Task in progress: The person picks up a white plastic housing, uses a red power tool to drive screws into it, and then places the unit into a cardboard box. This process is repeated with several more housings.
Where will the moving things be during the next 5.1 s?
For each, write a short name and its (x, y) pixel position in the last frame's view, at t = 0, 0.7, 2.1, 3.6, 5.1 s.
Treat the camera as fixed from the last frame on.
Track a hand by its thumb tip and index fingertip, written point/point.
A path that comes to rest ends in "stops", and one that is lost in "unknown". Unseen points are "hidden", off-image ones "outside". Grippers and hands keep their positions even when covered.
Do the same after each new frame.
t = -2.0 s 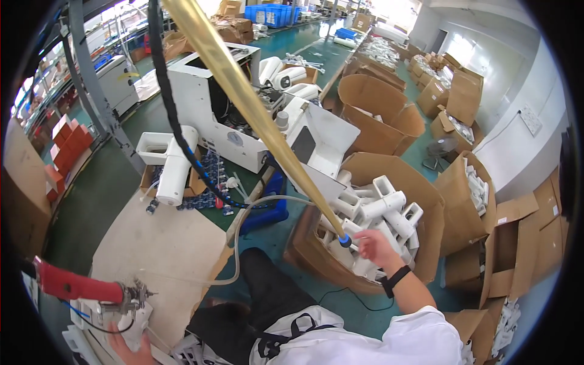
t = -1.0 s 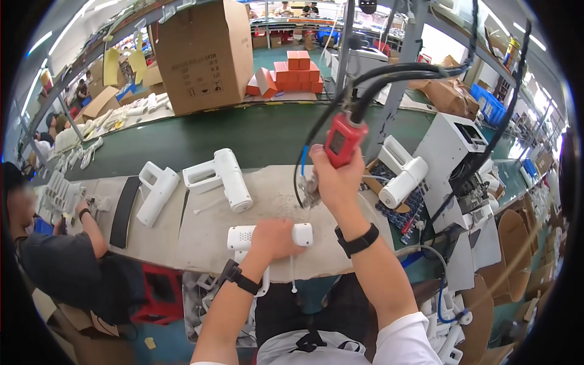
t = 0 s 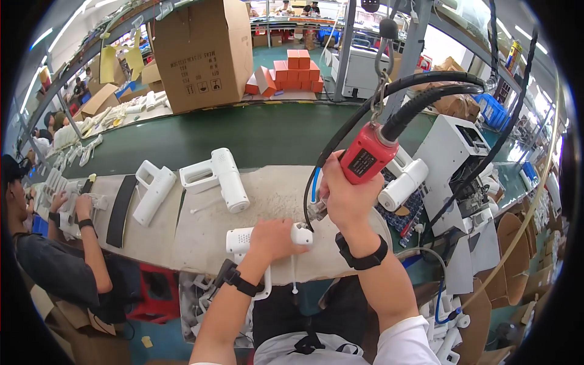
red power screwdriver: (363, 159) (369, 168) (337, 169) (308, 164) (312, 149)
white plastic gun-shaped housing: (261, 244) (261, 245) (261, 243) (295, 245) (308, 238)
left hand: (304, 249)/(286, 231) (296, 233)/(306, 222) (303, 246)/(287, 228) (300, 259)/(283, 227) (301, 249)/(276, 225)
right hand: (328, 157)/(330, 158) (326, 169)/(329, 167) (313, 166)/(314, 170) (281, 163)/(286, 169) (273, 150)/(277, 158)

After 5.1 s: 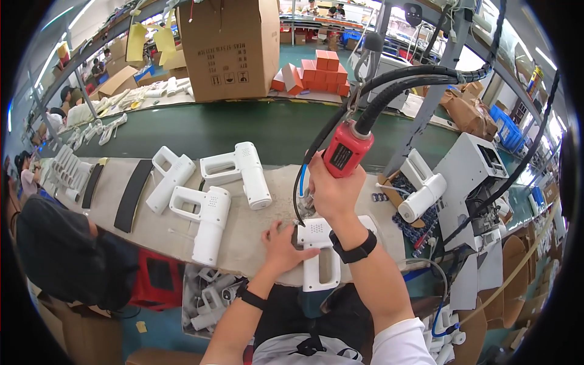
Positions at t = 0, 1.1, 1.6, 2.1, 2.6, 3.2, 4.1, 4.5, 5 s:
red power screwdriver: (343, 154) (322, 185) (347, 183) (418, 183) (380, 197) (367, 202) (417, 177) stops
white plastic gun-shaped housing: (327, 242) (328, 240) (331, 240) (323, 220) (321, 212) (314, 214) (292, 265) (369, 316) outside
white plastic gun-shaped housing: (209, 217) (209, 217) (209, 217) (209, 217) (209, 217) (209, 217) (209, 217) (209, 217) (251, 238)
left hand: (319, 252)/(296, 226) (319, 253)/(299, 219) (319, 254)/(293, 216) (316, 239)/(290, 206) (312, 232)/(289, 201) (311, 230)/(289, 202) (257, 287)/(231, 246) (215, 265)/(189, 236) (261, 264)/(247, 245)
right hand: (313, 152)/(315, 160) (297, 186)/(301, 187) (320, 180)/(322, 186) (370, 178)/(371, 183) (352, 195)/(355, 197) (327, 204)/(329, 207) (370, 265)/(390, 247) (369, 316)/(362, 306) outside

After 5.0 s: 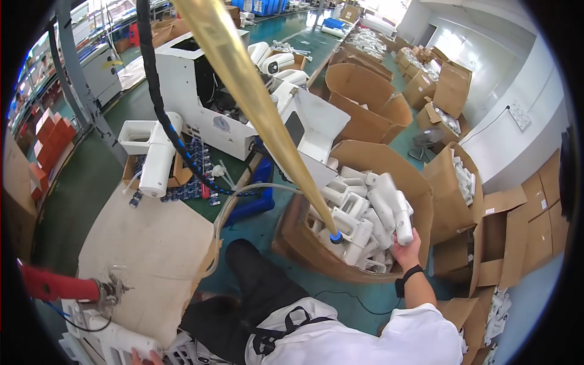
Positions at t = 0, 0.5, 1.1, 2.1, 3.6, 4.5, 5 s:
red power screwdriver: (60, 286) (60, 286) (48, 224) (68, 245) (47, 230) (60, 229) (74, 254)
white plastic gun-shaped housing: (123, 344) (133, 322) (136, 322) (136, 323) (135, 304) (146, 290) (140, 291)
left hand: (151, 349)/(132, 348) (153, 333)/(123, 303) (154, 298)/(136, 293) (151, 296)/(132, 292) (144, 309)/(123, 301) (154, 288)/(126, 279) (154, 290)/(122, 278)
right hand: (411, 227)/(399, 226) (310, 319)/(286, 313) (52, 263)/(44, 208) (55, 266)/(60, 264) (39, 266)/(44, 263) (49, 259)/(52, 257) (65, 278)/(70, 274)

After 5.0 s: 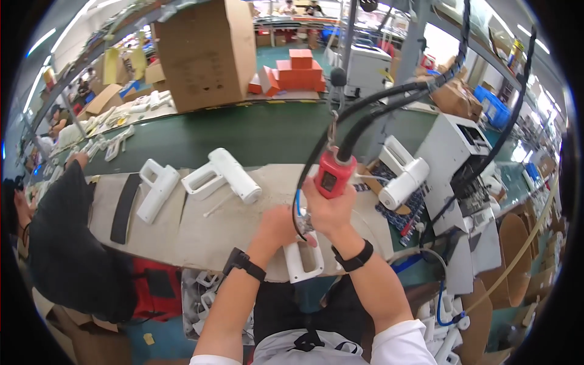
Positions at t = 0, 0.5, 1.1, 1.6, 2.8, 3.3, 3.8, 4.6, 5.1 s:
red power screwdriver: (332, 177) (383, 147) (380, 149) (350, 152) (374, 160) (352, 166) (307, 174) (327, 176) (395, 178)
white plastic gun-shaped housing: (304, 235) (318, 234) (319, 236) (319, 235) (317, 225) (314, 232) (314, 230) (320, 230) (307, 203)
left hand: (317, 246)/(300, 214) (312, 243)/(288, 216) (314, 246)/(290, 217) (310, 246)/(287, 218) (314, 241)/(284, 209) (310, 244)/(282, 212) (310, 246)/(286, 213) (311, 246)/(286, 218) (298, 223)/(279, 199)
right hand: (309, 177)/(314, 181) (341, 149)/(341, 148) (330, 149)/(327, 147) (303, 152)/(306, 153) (321, 165)/(319, 162) (300, 169)/(303, 170) (274, 177)/(277, 181) (295, 179)/(298, 183) (353, 180)/(355, 181)

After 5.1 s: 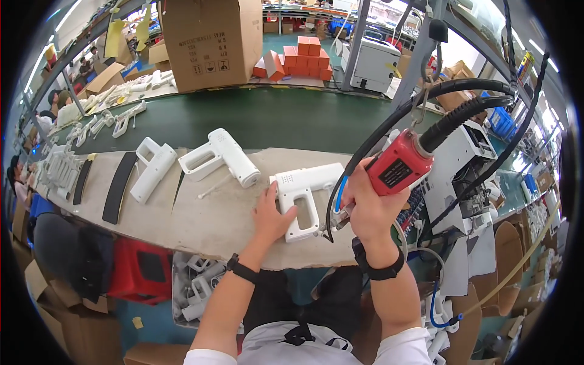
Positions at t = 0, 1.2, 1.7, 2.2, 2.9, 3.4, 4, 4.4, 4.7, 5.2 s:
red power screwdriver: (395, 168) (313, 183) (373, 137) (330, 123) (330, 123) (330, 123) (351, 130) (372, 140) (356, 138) (335, 143)
white plastic gun-shaped housing: (303, 189) (291, 195) (285, 206) (284, 271) (440, 361) hidden hidden hidden hidden hidden
white plastic gun-shaped housing: (225, 157) (225, 157) (225, 157) (225, 157) (230, 158) (258, 188) (262, 220) (259, 222) (261, 222) (265, 223)
left hand: (293, 209)/(274, 184) (292, 208)/(278, 184) (272, 227)/(253, 201) (232, 275)/(219, 236) (209, 181)/(205, 162) (290, 205)/(283, 173) (302, 225)/(291, 207) (300, 225)/(291, 208) (301, 225)/(290, 214) (302, 228)/(291, 215)
right hand: (355, 164)/(358, 166) (279, 186)/(283, 187) (357, 158)/(371, 146) (327, 280)/(327, 266) outside (412, 356)/(399, 339) (323, 135)/(337, 122) (329, 132)/(335, 132) (315, 131)/(320, 133) (303, 139)/(308, 143)

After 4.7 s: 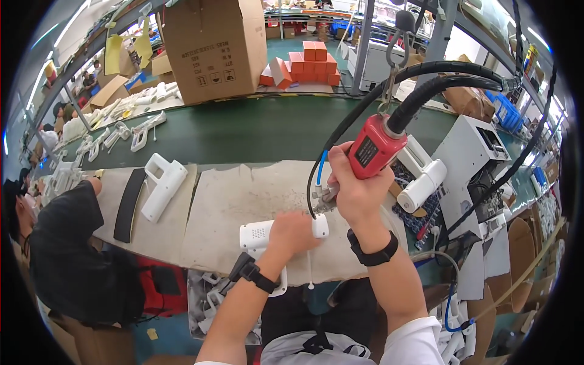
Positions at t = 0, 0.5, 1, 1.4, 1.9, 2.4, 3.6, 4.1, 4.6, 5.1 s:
red power screwdriver: (372, 151) (349, 154) (386, 167) (377, 172) (362, 176) (352, 149) (336, 185) (340, 149) (316, 165) (339, 167)
white plastic gun-shaped housing: (276, 237) (277, 239) (273, 237) (273, 240) (277, 242) (305, 246) (312, 243) (326, 241) (326, 240) (327, 236)
left hand: (317, 239)/(305, 228) (318, 242)/(306, 229) (319, 237)/(308, 222) (316, 239)/(308, 221) (287, 254)/(275, 216) (312, 257)/(294, 229) (316, 246)/(299, 216) (318, 253)/(292, 225) (319, 251)/(299, 230) (319, 252)/(293, 221)
right hand: (333, 149)/(337, 151) (319, 156)/(324, 159) (347, 175)/(352, 172) (340, 178)/(344, 177) (332, 182)/(336, 182) (313, 155)/(317, 158) (311, 192)/(317, 196) (300, 157)/(303, 162) (286, 168)/(292, 171) (294, 179)/(297, 182)

